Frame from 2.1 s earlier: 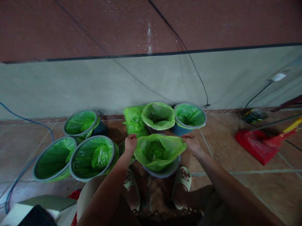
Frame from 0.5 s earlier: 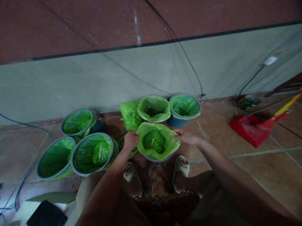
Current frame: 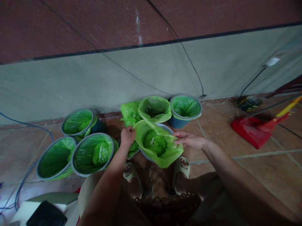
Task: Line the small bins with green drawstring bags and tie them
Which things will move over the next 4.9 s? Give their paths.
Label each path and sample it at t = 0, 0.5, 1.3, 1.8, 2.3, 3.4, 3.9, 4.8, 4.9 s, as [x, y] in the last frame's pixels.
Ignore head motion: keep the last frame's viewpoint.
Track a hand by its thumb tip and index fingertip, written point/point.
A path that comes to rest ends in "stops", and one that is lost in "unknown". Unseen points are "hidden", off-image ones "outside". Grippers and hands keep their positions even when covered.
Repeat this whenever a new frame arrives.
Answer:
left hand: [134, 130]/[136, 132] [144, 122]/[144, 124] [149, 136]/[145, 131] unknown
right hand: [174, 143]/[171, 141] [169, 152]/[166, 149] [166, 149]/[168, 152] [159, 157]/[161, 158] [168, 152]/[171, 156] [170, 135]/[170, 137] [168, 136]/[166, 137] [171, 143]/[167, 140] [171, 142]/[168, 140]

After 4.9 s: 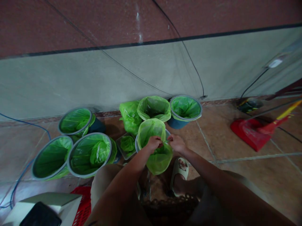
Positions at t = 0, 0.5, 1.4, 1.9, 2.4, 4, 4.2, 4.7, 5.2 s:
left hand: [163, 143]/[163, 141] [164, 144]/[164, 141] [139, 137]/[141, 140] [140, 137]/[143, 137] [154, 127]/[154, 126] [160, 135]/[163, 141] [159, 133]/[162, 139] [157, 136]/[159, 137] [161, 141]/[163, 141]
right hand: [170, 143]/[167, 141] [165, 144]/[164, 147] [158, 133]/[160, 135] [155, 137]/[155, 138] [163, 121]/[161, 119] [158, 132]/[163, 139] [161, 133]/[161, 138] [162, 146]/[160, 147] [161, 141]/[155, 140]

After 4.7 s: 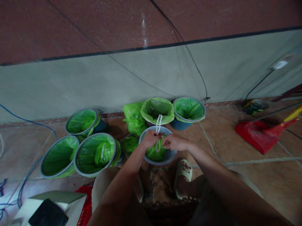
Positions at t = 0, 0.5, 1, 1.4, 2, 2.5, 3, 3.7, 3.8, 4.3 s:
left hand: [161, 137]/[162, 138] [165, 141]/[167, 141] [164, 140]/[164, 142] [163, 139]/[165, 142] [160, 134]/[162, 135] [154, 134]/[153, 139] [166, 138]/[164, 136] [162, 134]/[161, 133] [161, 135]/[159, 133] [156, 136]/[161, 132]
right hand: [166, 146]/[164, 148] [165, 141]/[159, 140] [164, 140]/[157, 125] [164, 140]/[158, 136] [167, 135]/[168, 136] [176, 131]/[176, 133] [163, 131]/[160, 131] [162, 134]/[161, 136] [162, 134]/[161, 136] [162, 139]/[161, 143]

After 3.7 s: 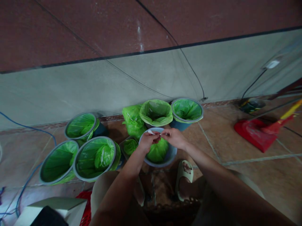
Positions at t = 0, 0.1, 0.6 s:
right hand: [161, 135]/[160, 138] [161, 136]/[160, 138] [162, 141]/[161, 144]

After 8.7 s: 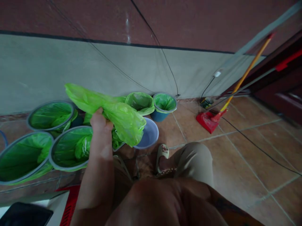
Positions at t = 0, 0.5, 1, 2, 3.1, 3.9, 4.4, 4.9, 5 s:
empty green drawstring bag: hidden [120, 118] [141, 109] [146, 122] [146, 117] [150, 118] [150, 117] [147, 121] [148, 121]

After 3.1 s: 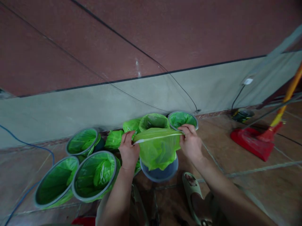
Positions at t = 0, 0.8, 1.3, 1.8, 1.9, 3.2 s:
empty green drawstring bag: [158, 148] [162, 149] [162, 148] [160, 152] [161, 153] [157, 154]
left hand: [133, 142]/[136, 132] [147, 144]/[149, 134] [142, 143]/[147, 133] [149, 145]/[152, 134] [152, 146]/[154, 135] [134, 139]/[135, 135]
right hand: [181, 135]/[176, 128] [178, 135]/[174, 139] [182, 135]/[177, 136] [168, 140]/[163, 137] [170, 139]/[164, 135] [175, 144]/[176, 129]

